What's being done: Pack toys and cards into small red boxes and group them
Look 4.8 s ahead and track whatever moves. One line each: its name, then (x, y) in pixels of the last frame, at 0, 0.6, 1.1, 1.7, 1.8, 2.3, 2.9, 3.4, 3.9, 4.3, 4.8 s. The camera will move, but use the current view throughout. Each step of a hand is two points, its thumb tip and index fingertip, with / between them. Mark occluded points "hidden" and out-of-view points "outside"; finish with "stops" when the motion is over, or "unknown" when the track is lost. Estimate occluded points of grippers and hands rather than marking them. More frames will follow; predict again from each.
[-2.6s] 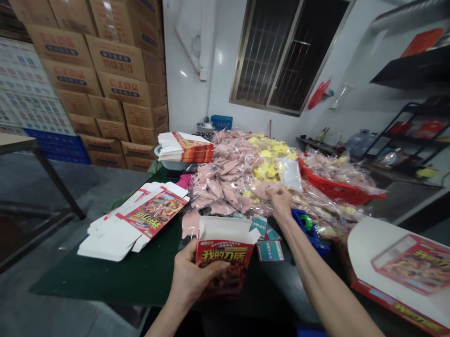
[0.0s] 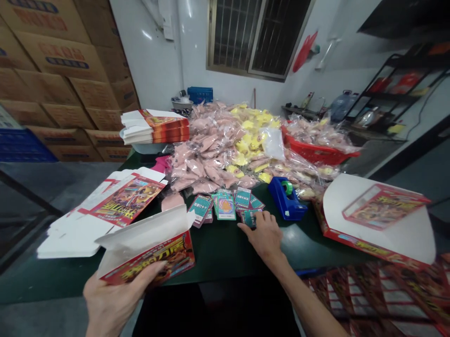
small red printed box: hidden (149, 252) (150, 251) (152, 253) (153, 253) (153, 256) (156, 255) (155, 254) (156, 255) (192, 252) (182, 251)
bunch of colorful cards: (250, 218) (245, 202) (232, 208) (219, 202) (220, 206) (218, 205) (223, 198) (221, 204) (226, 192) (198, 232) hidden
right hand: (244, 221)/(255, 220) (248, 205)/(241, 202) (232, 226)/(222, 209) (224, 205)/(220, 209) (219, 210)/(219, 216) (215, 216)/(219, 217) (224, 208)/(222, 205) (220, 219)/(220, 210) (232, 192)/(229, 191) (233, 226)/(218, 213) (185, 265)/(185, 243)

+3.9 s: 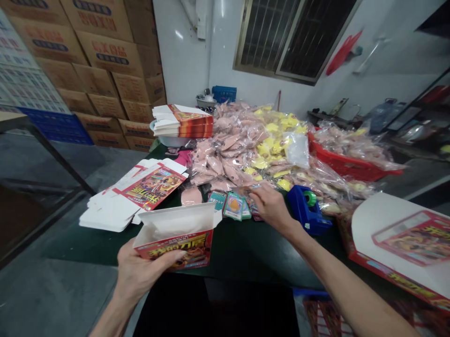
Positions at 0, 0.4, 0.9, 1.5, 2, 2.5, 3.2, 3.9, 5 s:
small red printed box: (176, 241) (211, 245) (204, 242) (214, 228) (211, 237) (212, 244) (213, 243) (209, 238) (222, 231)
bunch of colorful cards: (246, 192) (229, 226) hidden hidden hidden hidden hidden hidden hidden
left hand: (180, 247)/(170, 239) (208, 257)/(202, 243) (213, 258)/(208, 244) (207, 242)/(193, 222) (187, 229)/(195, 224) (191, 226)/(191, 219) (191, 226)/(196, 225) (208, 253)/(199, 232) (223, 233)/(215, 224)
right hand: (253, 193)/(249, 191) (264, 227)/(256, 211) (209, 256)/(209, 235) (240, 230)/(248, 211) (237, 239)/(238, 224) (239, 239)/(240, 224) (240, 235)/(237, 229) (238, 248)/(229, 236) (324, 208)/(322, 210)

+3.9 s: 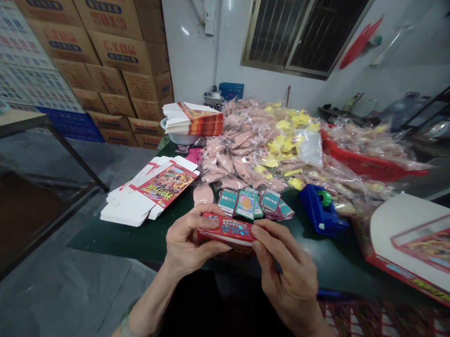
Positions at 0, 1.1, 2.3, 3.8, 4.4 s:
small red printed box: (229, 234) (234, 229) (237, 228) (240, 234) (383, 221)
left hand: (228, 249)/(220, 228) (240, 230)/(233, 221) (237, 228)/(229, 221) (244, 227)/(248, 219) (407, 233)/(439, 206)
right hand: (257, 245)/(249, 233) (339, 208)/(337, 209) unknown

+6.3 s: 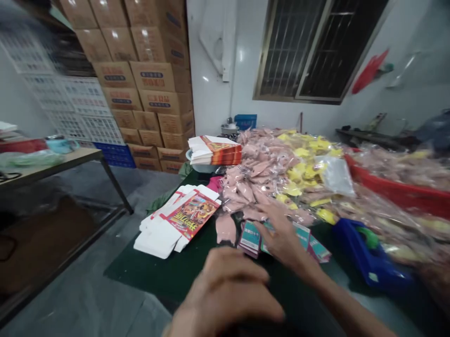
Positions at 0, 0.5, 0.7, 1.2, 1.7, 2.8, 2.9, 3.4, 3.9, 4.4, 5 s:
small red printed box: (191, 214) (191, 214) (188, 218) (224, 240) (299, 265) (320, 276) (322, 274) (331, 277) (338, 288) (339, 294) (332, 291)
right hand: (258, 220)/(254, 208) (190, 203)/(197, 195) (190, 200)/(199, 191) (222, 206)/(226, 214) (375, 265)/(400, 260) (346, 280)/(344, 271) (350, 282)/(352, 266) (367, 290)/(356, 272) (356, 286)/(355, 275) (367, 298)/(362, 294) (406, 292)/(403, 273)

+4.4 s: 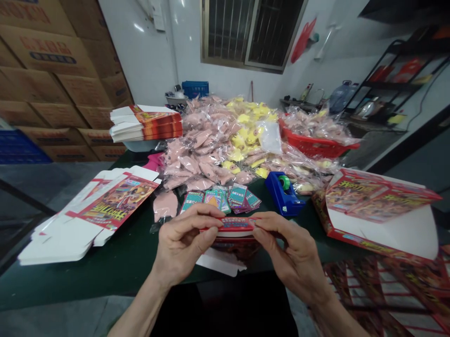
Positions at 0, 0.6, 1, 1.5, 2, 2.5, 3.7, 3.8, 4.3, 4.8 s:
small red printed box: (229, 238) (231, 236) (231, 241) (230, 237) (228, 235) (230, 235) (225, 236) (219, 243) (204, 238) (191, 233)
left hand: (215, 233)/(224, 230) (222, 233)/(215, 214) (222, 241)/(210, 220) (221, 237)/(211, 217) (221, 233)/(209, 214) (221, 236)/(216, 216) (186, 249)/(176, 223) (185, 252)/(169, 217) unknown
right hand: (258, 231)/(253, 230) (291, 216)/(293, 204) (298, 192)/(298, 194) (299, 193)/(298, 192) (294, 206)/(294, 209) (246, 231)/(269, 209) (265, 230)/(277, 210) (250, 230)/(251, 214) (251, 167)/(254, 170) (253, 161)/(256, 160)

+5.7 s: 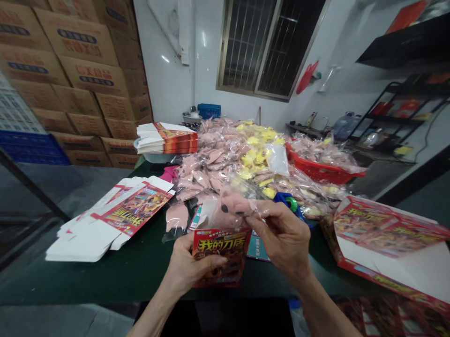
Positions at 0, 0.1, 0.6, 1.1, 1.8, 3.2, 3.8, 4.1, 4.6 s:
small red printed box: (221, 255) (218, 256) (219, 256) (212, 262) (172, 250) hidden (136, 252) (139, 253) (160, 258)
pink toy in clear bag: (229, 210) (229, 211) (228, 220) (221, 232) hidden hidden hidden hidden hidden
bunch of colorful cards: hidden hidden hidden hidden (256, 237) (250, 224) (224, 219) (227, 218) (247, 202)
left hand: (227, 258)/(221, 246) (223, 257)/(217, 247) (225, 268)/(220, 249) (218, 277)/(215, 250) (175, 255)/(163, 252) unknown
right hand: (251, 219)/(255, 220) (248, 220)/(251, 227) (234, 228)/(243, 196) (220, 260)/(214, 230) (247, 246)/(264, 243) (258, 226)/(251, 222) (227, 228)/(225, 229) (225, 227)/(224, 232) (261, 203)/(259, 191)

